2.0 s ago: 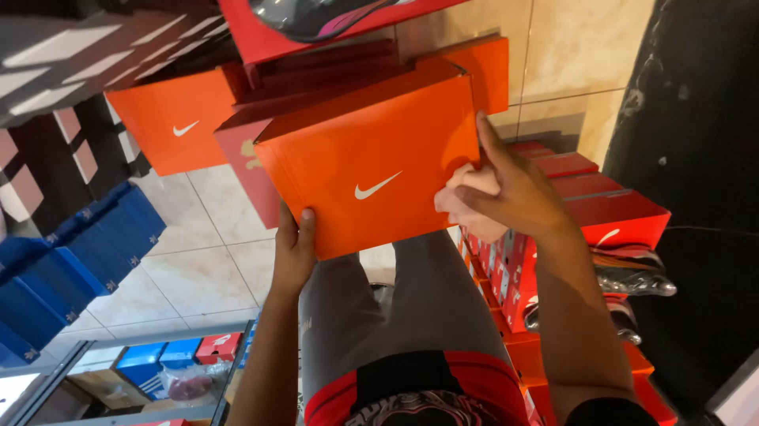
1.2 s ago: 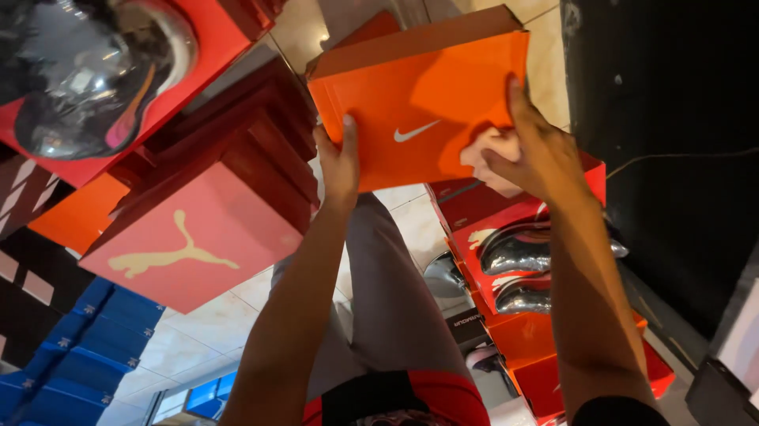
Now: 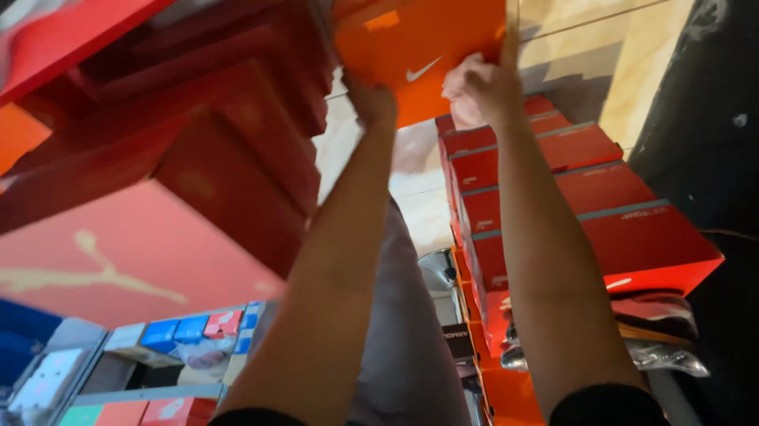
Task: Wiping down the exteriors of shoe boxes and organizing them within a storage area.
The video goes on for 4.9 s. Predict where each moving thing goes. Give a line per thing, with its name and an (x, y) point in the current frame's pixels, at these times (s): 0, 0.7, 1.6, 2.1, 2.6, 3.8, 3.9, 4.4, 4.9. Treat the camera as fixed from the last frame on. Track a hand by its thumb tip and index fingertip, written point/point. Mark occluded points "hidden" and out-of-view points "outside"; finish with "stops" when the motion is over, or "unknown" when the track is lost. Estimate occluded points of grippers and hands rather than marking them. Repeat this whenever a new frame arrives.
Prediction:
orange Nike shoe box: (423, 59) (350, 155) stops
orange Nike shoe box: (18, 136) (18, 136) (111, 61) (58, 144) outside (47, 221) (61, 222) (74, 228) (94, 230)
pink cleaning cloth: (465, 92) (396, 319) (183, 117) (128, 191) (110, 328) outside outside (110, 179) (108, 155)
left hand: (377, 89)/(350, 67) (133, 340)/(140, 338) (112, 116)/(78, 89) (46, 173)/(51, 154) outside (43, 240)/(14, 192) (79, 242)/(18, 189) (83, 229)/(18, 175) (78, 223)/(34, 171)
right hand: (470, 78)/(511, 33) (390, 303)/(409, 296) (166, 106)/(188, 65) (103, 177)/(143, 138) (54, 310)/(127, 220) outside outside (82, 183)/(87, 100) (85, 178)/(89, 100)

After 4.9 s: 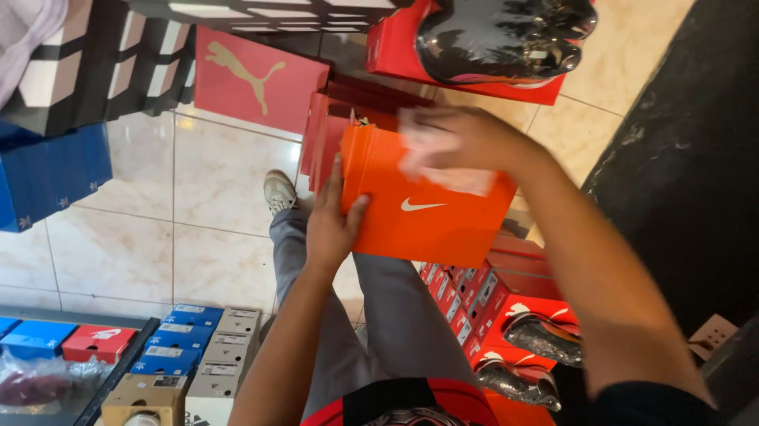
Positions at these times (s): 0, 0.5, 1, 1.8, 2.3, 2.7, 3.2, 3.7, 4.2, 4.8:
orange Nike shoe box: (425, 198) (431, 200) (432, 195) (426, 183) (412, 187) (411, 190) (406, 180) (401, 173) (365, 175) (376, 177)
pink cleaning cloth: (441, 156) (396, 145) (384, 133) (424, 185) (450, 192) (393, 188) (407, 167) (378, 169) (457, 205) (458, 240)
left hand: (369, 196)/(340, 156) (366, 194)/(338, 156) (368, 194)/(340, 156) (345, 186)/(337, 146) (341, 193)/(336, 153) (329, 192)/(325, 154) (332, 188)/(328, 151) (332, 175)/(329, 140) (336, 181)/(300, 149) (337, 180)/(304, 151)
right hand: (429, 166)/(420, 124) (388, 156)/(372, 110) (374, 146)/(360, 106) (387, 204)/(394, 177) (400, 205)/(442, 177) (351, 206)/(376, 169) (364, 184)/(386, 155) (347, 195)/(353, 175) (447, 200)/(470, 178) (448, 226)/(459, 213)

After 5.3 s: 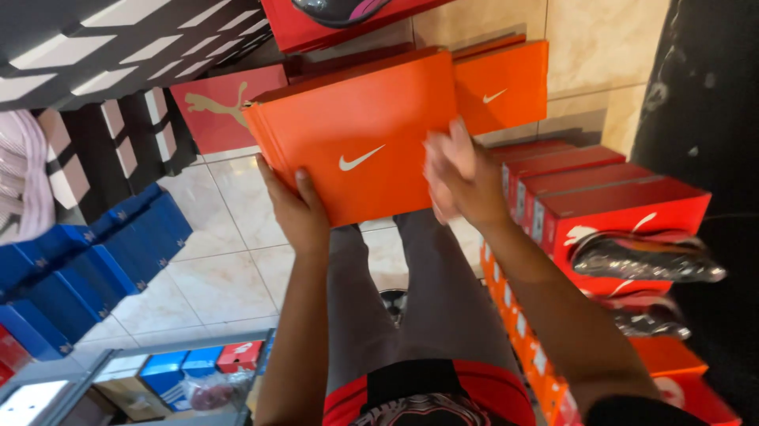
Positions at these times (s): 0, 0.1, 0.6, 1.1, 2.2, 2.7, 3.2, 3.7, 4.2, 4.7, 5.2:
orange Nike shoe box: (358, 142) (356, 135) (357, 169) (352, 174) (349, 168) (304, 147) (295, 148) (294, 152) (297, 154) (299, 159) (275, 176)
pink cleaning cloth: (447, 168) (459, 191) (392, 221) (443, 210) (290, 265) (311, 230) (207, 160) (223, 193) (234, 199) (197, 151) (191, 248)
left hand: (301, 171)/(260, 158) (300, 171)/(250, 156) (356, 116)/(330, 102) (358, 121)/(333, 112) (352, 113)/(323, 102) (313, 270)/(314, 222) (201, 173)/(197, 160) (208, 194)/(217, 180) (219, 205)/(229, 190) (186, 159)/(188, 143) (185, 250)/(203, 233)
right hand: (440, 164)/(452, 126) (457, 189)/(462, 165) (403, 219)/(387, 212) (439, 206)/(448, 199) (283, 262)/(288, 243) (365, 219)/(330, 212) (292, 168)/(295, 115) (294, 167)/(296, 117) (298, 169)/(294, 118) (302, 175)/(299, 126) (365, 132)/(348, 109)

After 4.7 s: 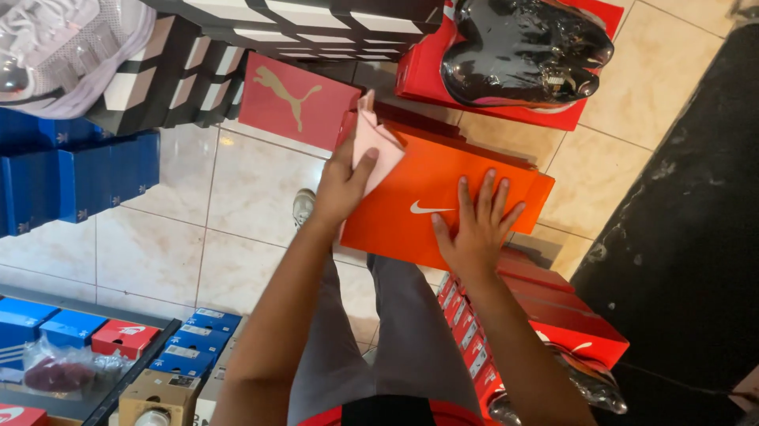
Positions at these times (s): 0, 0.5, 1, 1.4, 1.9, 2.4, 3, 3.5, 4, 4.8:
orange Nike shoe box: (439, 199) (427, 206) (471, 195) (475, 198) (486, 196) (461, 203) (440, 192) (442, 195) (438, 184) (457, 184)
pink cleaning cloth: (376, 148) (322, 227) (499, 155) (501, 123) (534, 116) (515, 127) (457, 103) (485, 116) (531, 148) (535, 141)
left hand: (375, 154)/(360, 132) (321, 227)/(334, 218) (503, 183)/(492, 116) (508, 143)/(516, 108) (549, 131)/(552, 92) (542, 149)/(541, 112) (489, 140)/(494, 107) (504, 153)/(513, 111) (546, 166)/(565, 135) (548, 174)/(566, 131)
right hand: (434, 213)/(462, 177) (513, 214)/(513, 191) (569, 249)/(569, 201) (558, 239)/(570, 197) (592, 236)/(583, 192) (570, 225)/(569, 193) (531, 221)/(536, 189) (537, 221)/(548, 190) (526, 226)/(539, 198) (558, 240)/(567, 196)

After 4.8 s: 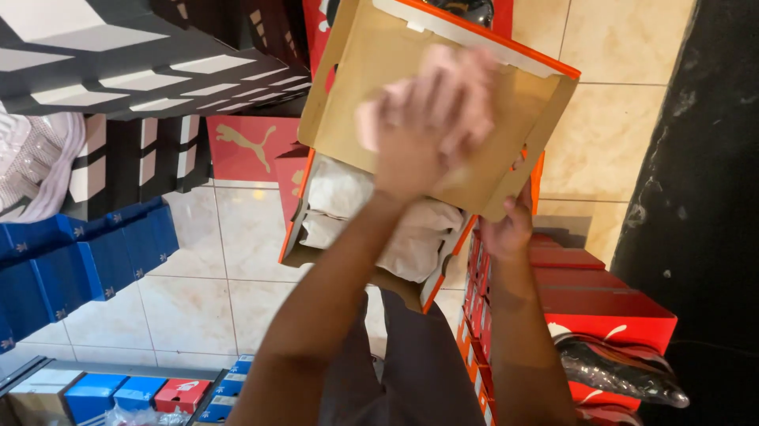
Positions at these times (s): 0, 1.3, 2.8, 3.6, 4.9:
orange Nike shoe box: (409, 172) (460, 229) (426, 168) stops
pink cleaning cloth: (436, 104) (370, 312) (403, 294) (233, 234) (255, 138)
red Puma shoe box: (250, 148) (250, 148) (250, 148) (250, 148) (230, 104)
left hand: (468, 134)/(462, 83) (353, 280)/(352, 246) (395, 274)/(394, 278) (217, 227)/(221, 224) (235, 127)/(234, 123)
right hand: (506, 202)/(511, 151) (531, 264)/(544, 237) (522, 219)/(532, 219) (288, 161)/(297, 140) (315, 152)/(326, 154)

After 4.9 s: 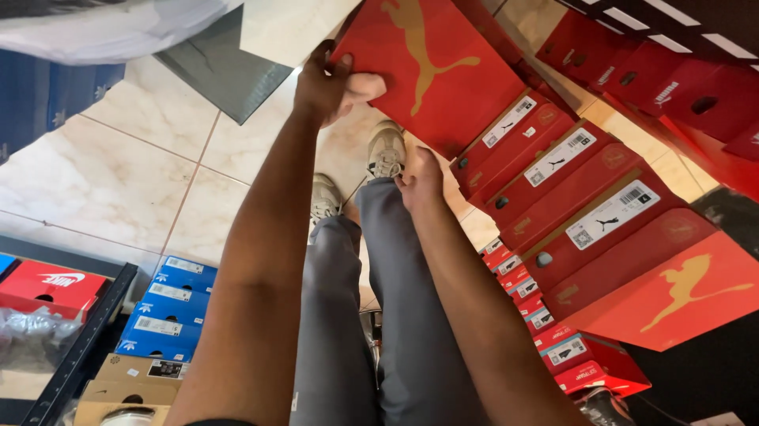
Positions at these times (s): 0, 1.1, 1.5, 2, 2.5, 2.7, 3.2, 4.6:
pink cleaning cloth: (359, 90) (277, 189) (231, 378) outside (400, 239) (436, 278) (656, 305) (743, 186)
red Puma shoe box: (425, 65) (359, 140) (396, 308) outside (595, 268) (640, 309) outside (658, 228)
left hand: (345, 61)/(332, 46) (257, 163)/(244, 139) (171, 346)/(141, 289) outside/(363, 318) (408, 224)/(379, 188) (442, 261)/(396, 211) (563, 244)/(546, 186) (468, 245)/(496, 201)
right hand: (422, 149)/(421, 150) (397, 212)/(416, 200) (452, 316)/(472, 275) outside/(651, 384) (588, 316)/(591, 291) (602, 311)/(635, 277) (670, 316)/outside (716, 191)/(743, 129)

